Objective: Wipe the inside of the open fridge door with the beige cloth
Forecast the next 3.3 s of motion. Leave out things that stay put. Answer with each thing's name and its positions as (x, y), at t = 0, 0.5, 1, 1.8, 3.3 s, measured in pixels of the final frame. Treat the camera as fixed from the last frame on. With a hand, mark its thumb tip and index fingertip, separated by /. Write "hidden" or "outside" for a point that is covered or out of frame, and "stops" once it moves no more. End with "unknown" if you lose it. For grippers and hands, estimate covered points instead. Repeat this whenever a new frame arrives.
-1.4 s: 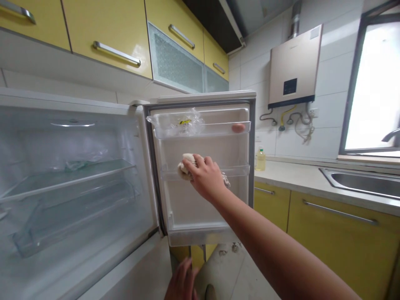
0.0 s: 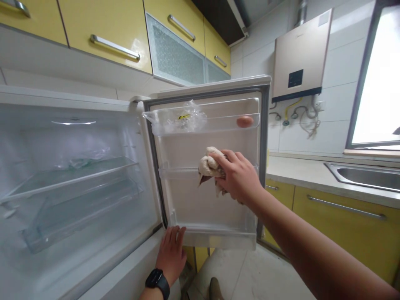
beige patterned cloth: (211, 167) (253, 169) (207, 173) (271, 190) (273, 208)
left hand: (178, 249)/(184, 229) (179, 248)/(184, 230) (176, 251)/(183, 231) (177, 248)/(181, 231) (172, 251)/(177, 234)
right hand: (219, 174)/(210, 155) (256, 172)/(257, 151) (210, 186)/(199, 170) (273, 187)/(286, 175) (273, 202)/(277, 186)

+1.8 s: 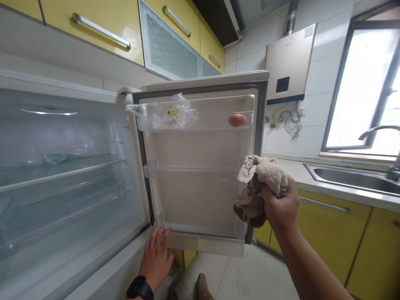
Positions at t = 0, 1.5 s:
beige patterned cloth: (258, 187) (259, 204)
right hand: (260, 184)/(271, 173) (259, 198)/(263, 183)

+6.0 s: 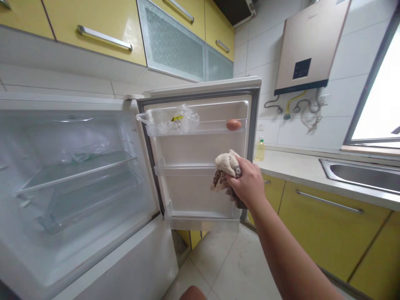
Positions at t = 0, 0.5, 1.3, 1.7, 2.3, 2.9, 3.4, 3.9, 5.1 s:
beige patterned cloth: (227, 172) (231, 171) (262, 162) (258, 136) (261, 102) (258, 99) (268, 117) (254, 131) (248, 167)
white fridge door with shelves: (199, 160) (198, 159) (199, 166) (197, 172) (195, 175) (195, 177) stops
right hand: (230, 173)/(231, 156) (232, 161)/(233, 155) (275, 147)/(289, 132) (247, 152)/(266, 121) (261, 120)/(263, 81) (261, 113)/(267, 68) (264, 129)/(280, 90) (254, 148)/(265, 113) (251, 184)/(258, 154)

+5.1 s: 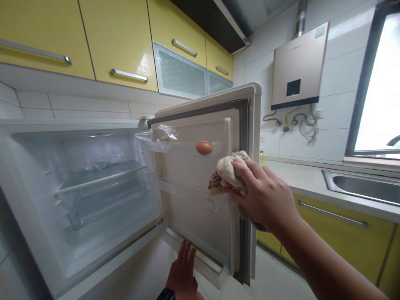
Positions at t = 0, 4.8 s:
beige patterned cloth: (229, 173) outside
white fridge door with shelves: (199, 185) (208, 179)
right hand: (232, 186)/(233, 164) (204, 263)/(202, 240)

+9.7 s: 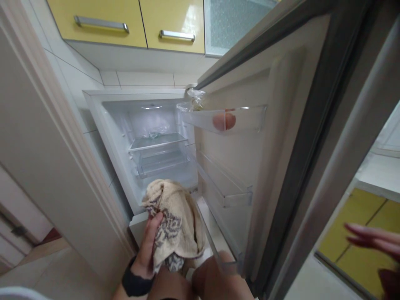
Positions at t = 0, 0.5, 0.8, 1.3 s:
beige patterned cloth: (175, 223) (193, 185) (196, 183) (202, 195)
white fridge door with shelves: (253, 158) (259, 158) (261, 160) (264, 161)
left hand: (162, 212)/(165, 204) (195, 184)/(188, 173) (194, 182)/(191, 172) (198, 192)/(199, 179)

